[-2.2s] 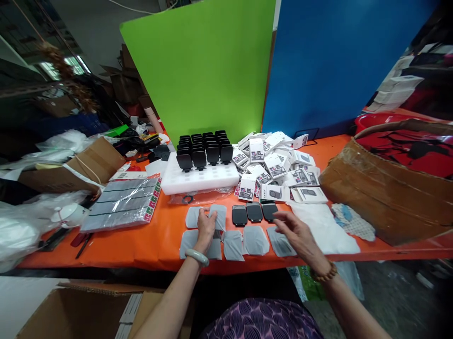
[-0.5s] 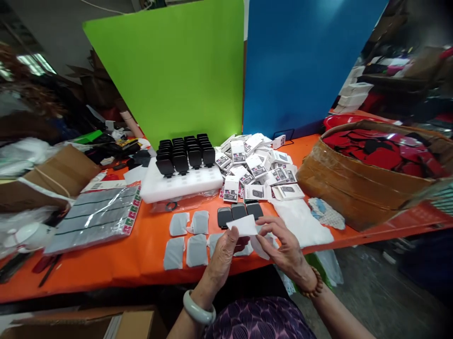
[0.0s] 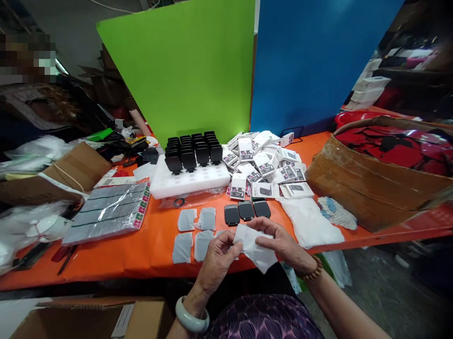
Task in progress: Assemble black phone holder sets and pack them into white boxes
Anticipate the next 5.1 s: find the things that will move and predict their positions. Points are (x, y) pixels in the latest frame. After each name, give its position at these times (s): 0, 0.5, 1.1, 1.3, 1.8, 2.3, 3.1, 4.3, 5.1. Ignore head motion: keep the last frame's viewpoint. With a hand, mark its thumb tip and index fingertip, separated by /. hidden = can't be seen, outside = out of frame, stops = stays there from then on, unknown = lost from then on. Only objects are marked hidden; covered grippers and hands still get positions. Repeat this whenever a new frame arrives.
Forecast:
black phone holder: (231, 215) (231, 215) (231, 215) (231, 215) (230, 217) (227, 217) (245, 247) (239, 255) (226, 215)
thin white sleeve bag: (255, 247) (258, 256) (248, 269) (250, 270) (231, 261) (234, 255) (245, 248) (240, 257) (226, 215)
left hand: (243, 245)/(239, 250) (246, 250)/(242, 252) (242, 254)/(235, 262) (228, 248)/(223, 257) (220, 263)/(226, 266) (223, 256)/(227, 258) (245, 253)/(247, 259) (235, 248)/(230, 242) (220, 210)/(218, 206)
right hand: (255, 238)/(251, 228) (250, 243)/(251, 247) (252, 236)/(256, 251) (241, 243)/(254, 255) (236, 220)/(233, 213) (230, 214)/(230, 203) (244, 263)/(238, 229) (238, 254)/(233, 237) (301, 218)/(300, 216)

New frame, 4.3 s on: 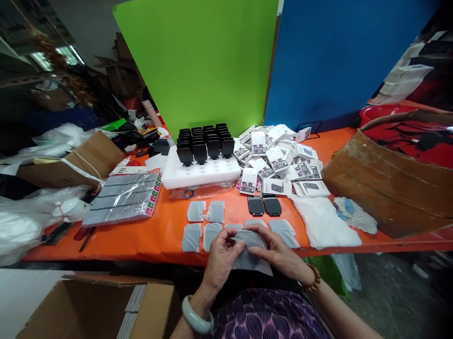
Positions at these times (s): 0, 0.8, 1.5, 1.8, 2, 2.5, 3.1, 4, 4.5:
black phone holder: (248, 249) (234, 209) stops
thin white sleeve bag: (250, 250) (234, 209) stops
thin white sleeve bag: hidden hidden (314, 206) (311, 207) (274, 222) (277, 262) (269, 265) (254, 252) (252, 253)
left hand: (245, 241)/(239, 236) (229, 204)/(227, 200) (248, 222)/(244, 213) (266, 226)/(260, 219) (267, 221)/(271, 219) (260, 240)/(266, 258) (256, 240)/(254, 245) (248, 250)/(253, 254) (246, 247)/(250, 249)
right hand: (248, 248)/(243, 231) (316, 217)/(313, 215) (319, 206)/(314, 208) (316, 210)/(318, 213) (285, 233)/(284, 236) (268, 235)/(267, 235) (272, 230)/(265, 240) (257, 212)/(255, 199) (258, 200)/(254, 191)

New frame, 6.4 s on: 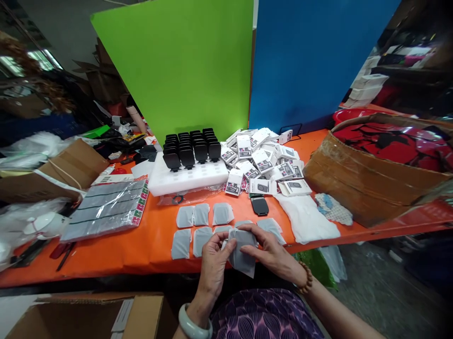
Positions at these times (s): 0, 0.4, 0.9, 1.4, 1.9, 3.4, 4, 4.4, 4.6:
black phone holder: (243, 250) (246, 240) (242, 233) (239, 210) stops
thin white sleeve bag: (243, 251) (246, 241) (242, 233) (239, 210) stops
thin white sleeve bag: hidden hidden hidden hidden hidden (299, 208) (261, 229) (264, 261) (257, 249)
left hand: (237, 239)/(233, 235) (232, 235)/(234, 232) (243, 232)/(242, 231) (234, 228)/(230, 230) (236, 228)/(234, 219) (256, 245)/(251, 231) (261, 226)/(260, 234) (255, 237)/(257, 243) (250, 233)/(252, 241)
right hand: (242, 249)/(237, 231) (249, 232)/(250, 221) (245, 232)/(244, 217) (242, 207)/(240, 199) (240, 206)/(236, 199) (305, 203)/(303, 204) (269, 240)/(268, 239) (260, 234)/(263, 238) (259, 235)/(264, 250)

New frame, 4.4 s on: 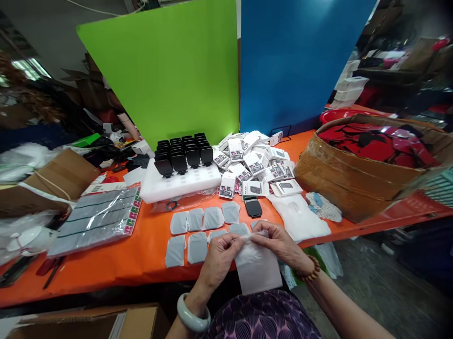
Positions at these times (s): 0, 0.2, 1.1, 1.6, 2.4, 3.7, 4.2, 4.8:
black phone holder: (253, 207) (253, 207) (252, 207) (255, 207) (258, 248) (239, 336) (244, 305) (263, 212)
thin white sleeve bag: (256, 264) (249, 252) (243, 265) (242, 258) (259, 251) outside (241, 323) (261, 211)
left hand: (246, 240)/(249, 247) (241, 237)/(244, 244) (240, 260)/(245, 267) (241, 254)/(246, 255) (252, 249)/(248, 258) (237, 303)/(231, 288) (244, 275)/(239, 273) (247, 204)/(244, 194)
right hand: (252, 237)/(255, 241) (251, 238)/(257, 253) (256, 216)/(249, 200) (254, 204)/(257, 202) (251, 256)/(248, 229) (239, 316)/(232, 285) (250, 286)/(254, 261) (264, 209)/(268, 201)

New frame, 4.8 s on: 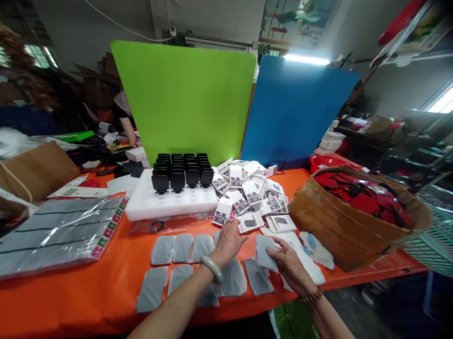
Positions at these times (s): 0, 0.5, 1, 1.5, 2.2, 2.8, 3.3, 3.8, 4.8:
black phone holder: (267, 252) (252, 238) (245, 242) stops
thin white sleeve bag: (267, 252) (252, 238) (245, 242) stops
white box with phone picture: (249, 222) (252, 213) (251, 204) (244, 201) (238, 199) stops
bunch of pink and green stickers: hidden hidden (245, 217) (245, 217) (242, 215) (243, 220) (235, 228) (229, 234) (219, 254)
left hand: (244, 238)/(242, 225) (244, 215)/(250, 207) (244, 201)/(248, 198) (239, 207)/(241, 206) (241, 216)/(240, 214) (245, 214)/(243, 215) (234, 221)/(235, 220) (234, 229)/(230, 227) (231, 253)/(222, 247)
right hand: (266, 247)/(268, 237) (252, 234)/(253, 229) (246, 238)/(246, 230) (243, 223)/(250, 210) (248, 217)/(251, 211) (239, 224)/(238, 214) (252, 218)/(251, 214) (250, 216)/(253, 219) (228, 251)/(232, 251)

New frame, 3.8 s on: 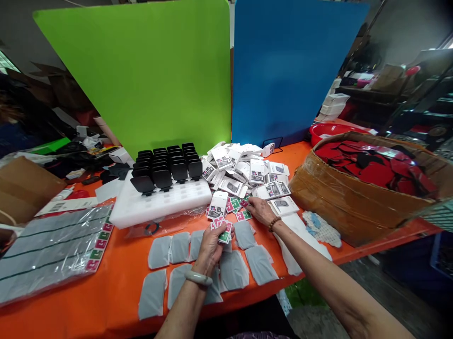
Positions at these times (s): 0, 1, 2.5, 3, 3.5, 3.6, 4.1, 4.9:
bunch of pink and green stickers: (222, 232) (212, 258) (198, 267) (175, 277) (169, 283) (166, 287) (150, 303) (133, 335)
pink and green sticker card: hidden (222, 254) (224, 241) stops
pink and green sticker card: hidden hidden (242, 215) (206, 236) (201, 248) stops
pink and green sticker card: hidden hidden hidden hidden (187, 268) (187, 271) (182, 252) (182, 250)
left hand: (229, 224)/(224, 222) (225, 254)/(217, 247) (205, 261)/(199, 256) (181, 272)/(174, 267) (178, 275)/(170, 271) (176, 277)/(170, 272) (159, 290)/(154, 285) (142, 313)/(146, 308)
right hand: (246, 206)/(250, 208) (223, 251)/(227, 250) (248, 218)/(242, 215) (210, 232)/(207, 230) (185, 251)/(189, 247) (177, 265)/(184, 260) (180, 245)/(179, 241) (156, 253)/(152, 252)

